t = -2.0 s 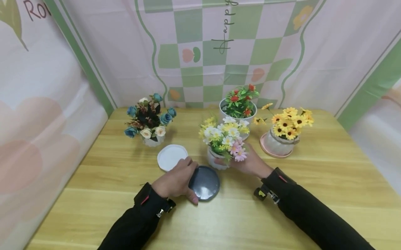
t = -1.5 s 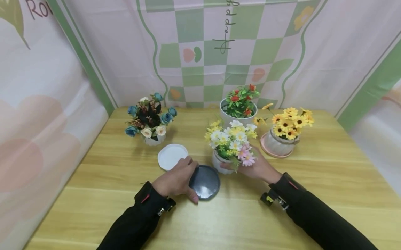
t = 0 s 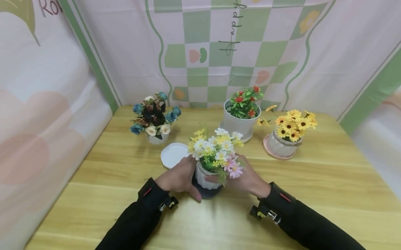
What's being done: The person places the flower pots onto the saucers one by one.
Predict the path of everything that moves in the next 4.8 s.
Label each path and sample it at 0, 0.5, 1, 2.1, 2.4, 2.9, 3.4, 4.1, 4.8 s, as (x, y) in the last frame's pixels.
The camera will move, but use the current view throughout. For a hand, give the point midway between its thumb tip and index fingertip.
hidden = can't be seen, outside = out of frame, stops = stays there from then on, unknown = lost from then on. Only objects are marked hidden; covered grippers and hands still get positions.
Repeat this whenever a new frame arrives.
pot of white, yellow and pink daisies: (213, 162) (207, 167) hidden (209, 166) (210, 165) (218, 156) (225, 146) (232, 139) (235, 135)
left hand: (212, 177) (212, 173) (212, 175) (212, 187) (211, 192) (219, 177) (226, 166) (231, 156) (235, 151)

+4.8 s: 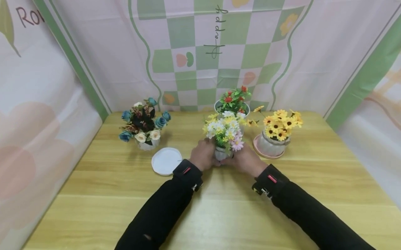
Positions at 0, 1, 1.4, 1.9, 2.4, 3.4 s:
pot of white, yellow and pink daisies: (224, 137) (230, 129) (233, 127) (237, 125) stops
white pot of red flowers: (232, 112) (234, 108) (235, 105) stops
left hand: (226, 152) (231, 144) (233, 143) (237, 139) (238, 138) (166, 163)
right hand: (230, 149) (234, 140) (238, 138) (243, 135) (245, 134) (198, 164)

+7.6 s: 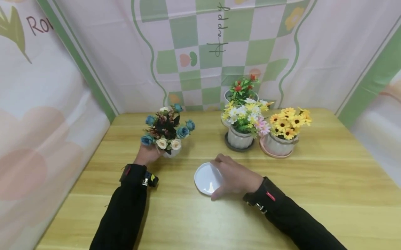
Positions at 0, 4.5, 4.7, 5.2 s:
pot of blue and cream roses: (167, 133) (210, 167) (210, 166) (206, 156)
right hand: (219, 180) (222, 181) (221, 178) (221, 171)

